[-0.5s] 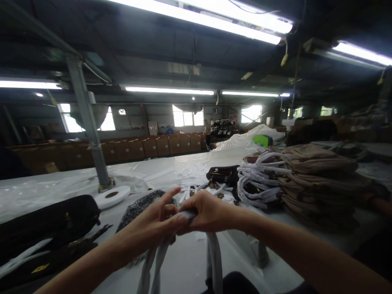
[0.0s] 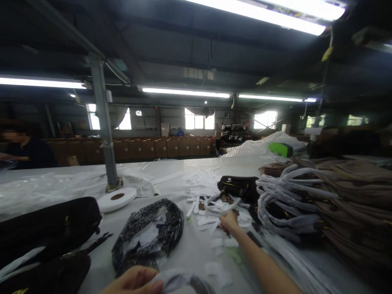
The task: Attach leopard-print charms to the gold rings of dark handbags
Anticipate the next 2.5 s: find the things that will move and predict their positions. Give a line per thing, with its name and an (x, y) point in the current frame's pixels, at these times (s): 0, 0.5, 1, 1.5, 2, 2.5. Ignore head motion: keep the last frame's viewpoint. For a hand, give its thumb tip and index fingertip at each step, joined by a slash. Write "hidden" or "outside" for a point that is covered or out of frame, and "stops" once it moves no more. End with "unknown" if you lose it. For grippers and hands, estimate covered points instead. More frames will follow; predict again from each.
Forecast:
black handbag with white-wrapped handles: outside (179, 253) outside outside outside outside
charm with white-wrapped strap: (224, 226) (213, 228) (227, 221) (196, 272) (191, 270) (197, 244)
right hand: (218, 216)/(220, 218) (210, 217)/(211, 220) (230, 244)/(229, 259) (191, 280)/(185, 272) unknown

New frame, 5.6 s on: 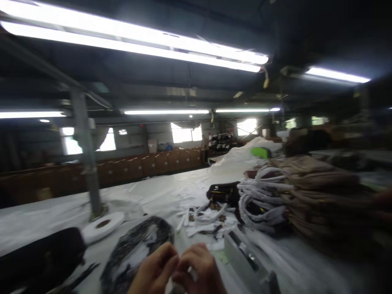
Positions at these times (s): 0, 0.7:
left hand: (184, 253)/(177, 271) (160, 224)/(158, 235)
right hand: (173, 275)/(179, 280) outside/(160, 285)

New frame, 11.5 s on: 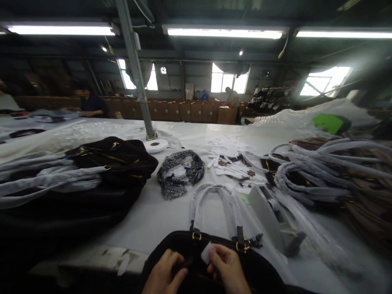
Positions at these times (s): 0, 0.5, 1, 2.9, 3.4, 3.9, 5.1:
small white wrapping paper: (206, 253) (197, 255) (189, 253) (171, 263) (172, 264) (173, 265) (177, 259)
left hand: (185, 264)/(184, 268) (181, 268)/(184, 268) (181, 267)/(183, 271) (174, 272)/(173, 263) (175, 264)/(177, 269) (177, 267)/(177, 257) (179, 266)/(179, 265)
right hand: (209, 249)/(204, 251) (200, 250)/(196, 253) (191, 249)/(189, 250) (174, 262)/(169, 263) (175, 260)/(171, 266) (177, 264)/(173, 265) (180, 263)/(175, 264)

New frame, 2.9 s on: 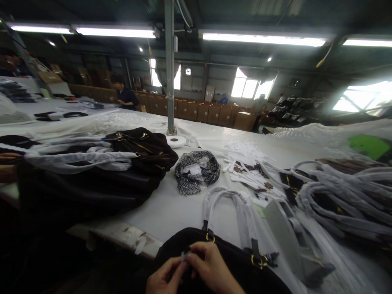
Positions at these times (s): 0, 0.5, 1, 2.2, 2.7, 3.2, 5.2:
small white wrapping paper: (185, 256) (187, 257) (188, 258) (192, 253) (197, 253) (195, 257) hidden
left hand: (187, 265)/(185, 256) (190, 258)/(190, 263) (192, 261)/(190, 252) (194, 261)/(192, 260) unknown
right hand: (189, 255)/(184, 255) (190, 253)/(186, 258) (192, 258)/(189, 258) (195, 258)/(191, 257) (199, 256)/(195, 260) (193, 250)/(194, 256) (339, 262)/(330, 263)

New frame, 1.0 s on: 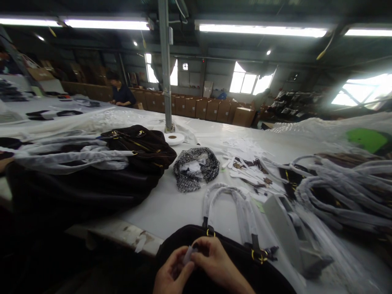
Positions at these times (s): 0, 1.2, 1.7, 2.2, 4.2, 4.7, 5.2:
small white wrapping paper: (188, 256) (191, 251) (196, 250) (195, 254) hidden hidden (196, 253)
piece of clear tape: hidden hidden hidden hidden (330, 252) (327, 268) hidden
right hand: (192, 256)/(188, 255) (194, 255)/(190, 255) (199, 253)/(194, 257) (193, 248)/(194, 254) (337, 254)/(328, 255) (331, 269)/(323, 274) unknown

